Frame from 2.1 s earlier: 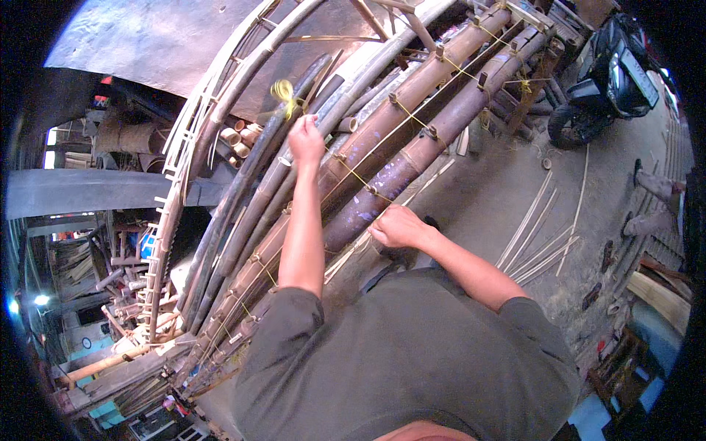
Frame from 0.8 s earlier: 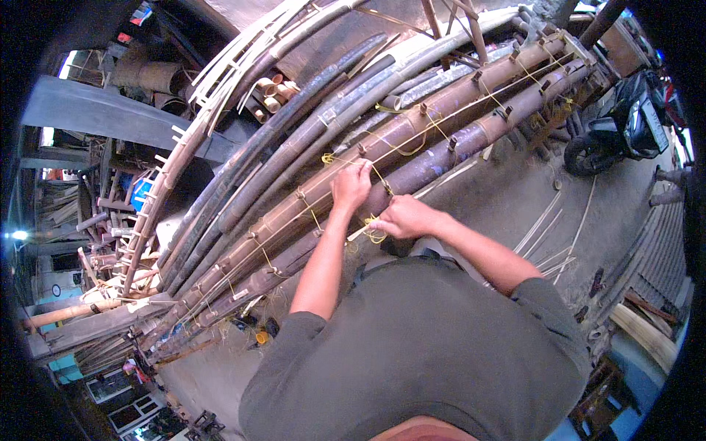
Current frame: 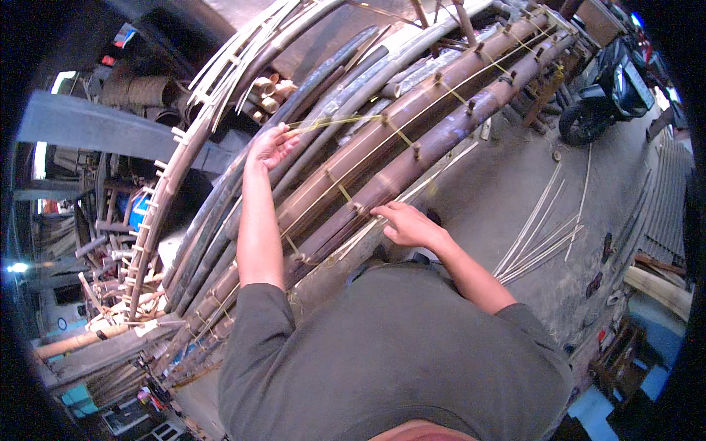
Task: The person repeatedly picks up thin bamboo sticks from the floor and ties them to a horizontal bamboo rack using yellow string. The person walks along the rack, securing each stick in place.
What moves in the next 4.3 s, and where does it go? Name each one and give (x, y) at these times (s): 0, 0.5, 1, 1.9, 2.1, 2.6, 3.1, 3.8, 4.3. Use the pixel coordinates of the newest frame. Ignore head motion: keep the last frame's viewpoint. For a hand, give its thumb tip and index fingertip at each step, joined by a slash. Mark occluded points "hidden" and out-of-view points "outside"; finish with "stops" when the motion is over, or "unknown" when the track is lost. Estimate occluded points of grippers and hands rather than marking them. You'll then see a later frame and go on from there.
yellow string bundle: hidden hidden (264, 207) (321, 134) (310, 172) hidden hidden hidden hidden
yellow string bundle: hidden hidden hidden hidden hidden (246, 267) (230, 235) hidden hidden
left hand: (286, 122)/(292, 126) (266, 181)/(258, 181) (340, 187)/(334, 176) (315, 143)/(315, 146) (286, 182)/(283, 183) (293, 223)/(293, 216) (268, 205)/(277, 205) (255, 272)/(251, 267) (253, 269)/(255, 264)
right hand: (389, 228)/(378, 212) (379, 218)/(368, 220) (288, 200)/(295, 194) (346, 260)/(348, 250) (318, 286)/(310, 278) (252, 222)/(270, 217) (296, 287)/(316, 285) (279, 290)/(271, 292) (209, 279)/(227, 277)

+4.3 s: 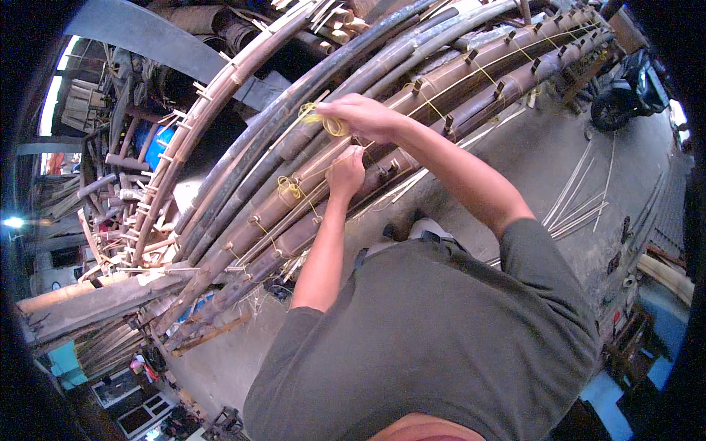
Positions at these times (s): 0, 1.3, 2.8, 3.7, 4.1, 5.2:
yellow string bundle: hidden hidden (208, 251) (254, 173) hidden hidden
left hand: (363, 151)/(361, 150) (315, 198)/(313, 188) (278, 233)/(275, 223) (250, 175)/(254, 173) (247, 255)/(250, 252) (216, 211)/(222, 205)
right hand: (331, 131)/(344, 143) (261, 205)/(272, 202) (227, 247)/(236, 245) (297, 282)/(302, 277) (272, 259)/(265, 264) (299, 251)/(290, 256)

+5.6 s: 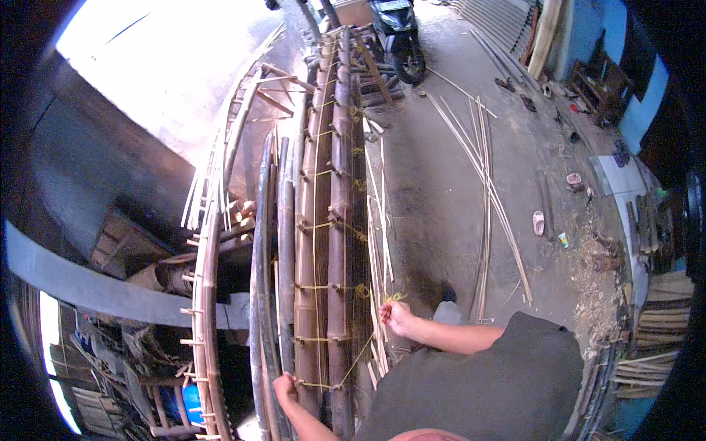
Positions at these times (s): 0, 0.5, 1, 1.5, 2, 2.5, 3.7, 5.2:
thin bamboo stick: (485, 193) (485, 193) (485, 193) (486, 154) (488, 152) (498, 57) (322, 119) (334, 57)
left hand: (286, 370)/(291, 376) (287, 245)/(279, 246) (430, 165)/(426, 168) (449, 204)/(444, 198) (455, 200)/(449, 196) (453, 163)/(446, 166) (298, 198)/(301, 211) (335, 55)/(332, 57)
right hand: (385, 303)/(382, 308) (421, 271)/(412, 268) (496, 236)/(496, 238) (483, 203)/(484, 207) (487, 197)/(488, 200) (505, 110)/(504, 114) (362, 111)/(362, 117) (374, 63)/(377, 67)

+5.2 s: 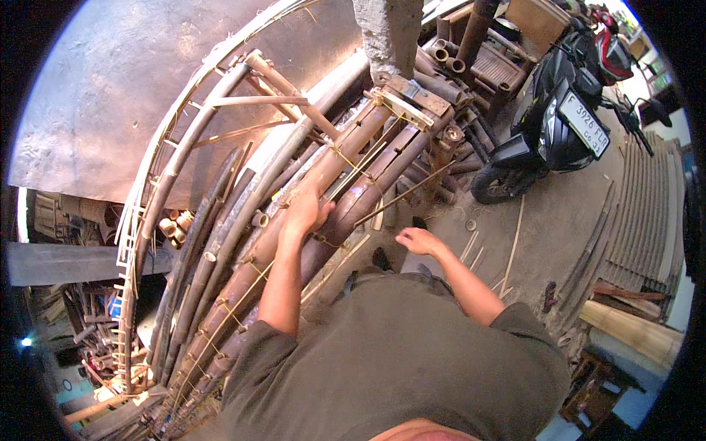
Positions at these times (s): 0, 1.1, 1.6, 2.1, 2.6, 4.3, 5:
thin bamboo stick: (303, 229) (326, 203) (309, 218) (309, 220) (345, 178) (345, 178) (274, 259)
yellow string bundle: hidden (385, 188) (313, 73) (382, 243) (313, 106) (269, 116) hidden
yellow string bundle: hidden hidden hidden hidden hidden (478, 160) (255, 249)
left hand: (325, 201)/(320, 198) (354, 176)/(349, 172) (352, 172)/(345, 172) (348, 173)/(347, 174) (316, 132)/(311, 137) (201, 130)/(202, 130) (304, 223)/(303, 218)
right hand: (399, 239)/(403, 238) (406, 185)/(397, 187) (290, 162)/(290, 169) (361, 206)/(375, 213) (398, 216)/(403, 215) (469, 162)/(459, 160) (265, 203)/(277, 190)

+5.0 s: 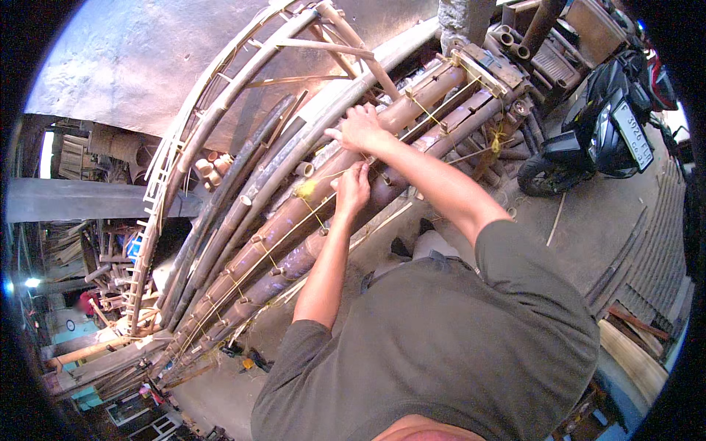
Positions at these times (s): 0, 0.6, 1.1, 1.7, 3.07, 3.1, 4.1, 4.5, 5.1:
thin bamboo stick: (314, 212) (332, 193) (332, 193) (290, 233) (261, 258) (259, 260) (244, 278) (224, 300) (258, 263)
yellow string bundle: (306, 190) (363, 211) hidden hidden hidden hidden hidden hidden hidden
yellow string bundle: hidden hidden hidden hidden hidden hidden hidden (171, 366) (163, 347)
left hand: (363, 168)/(361, 164) (325, 121)/(330, 124) (303, 210)/(303, 205) (311, 211)/(313, 209) (273, 246)/(277, 241) (272, 247)/(276, 243) (234, 272)/(237, 269) (246, 279)/(237, 271) (249, 275)/(245, 270)
right hand: (325, 142)/(337, 132) (376, 215)/(385, 222) (355, 227)/(344, 231) (273, 212)/(288, 217) (239, 229)/(255, 223) (237, 232)/(251, 231) (272, 303)/(264, 304) (176, 312)/(188, 307) (199, 322)/(207, 315)

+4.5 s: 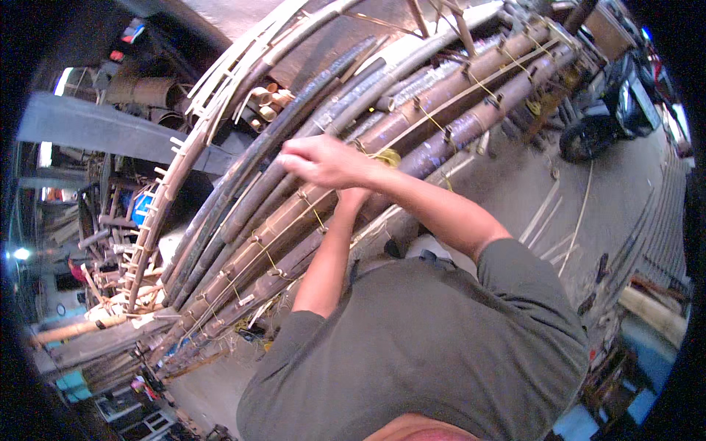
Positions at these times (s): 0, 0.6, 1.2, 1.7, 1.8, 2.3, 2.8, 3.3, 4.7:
thin bamboo stick: (322, 198) (372, 156) (316, 201) (333, 189) (333, 189) (269, 246) (279, 238) (270, 247) (288, 228)
yellow string bundle: (385, 159) (314, 156) (309, 178) (317, 118) (324, 143) (305, 180) hidden hidden hidden
yellow string bundle: hidden hidden hidden hidden hidden (286, 222) (293, 211) (316, 251) hidden
left hand: (371, 162)/(360, 150) (365, 165)/(357, 162) (360, 154)/(362, 155) (325, 129)/(323, 126) (301, 151)/(301, 149) (323, 208)/(315, 203) (319, 212)/(314, 202) (310, 208)/(310, 203) (282, 245)/(276, 239)
right hand: (290, 161)/(306, 164) (320, 192)/(326, 191) (370, 224)/(386, 226) (371, 263)/(377, 258) (366, 282)/(374, 277) (267, 229)/(271, 239) (298, 222)/(292, 224) (288, 237)/(299, 241) (303, 260)/(292, 264)

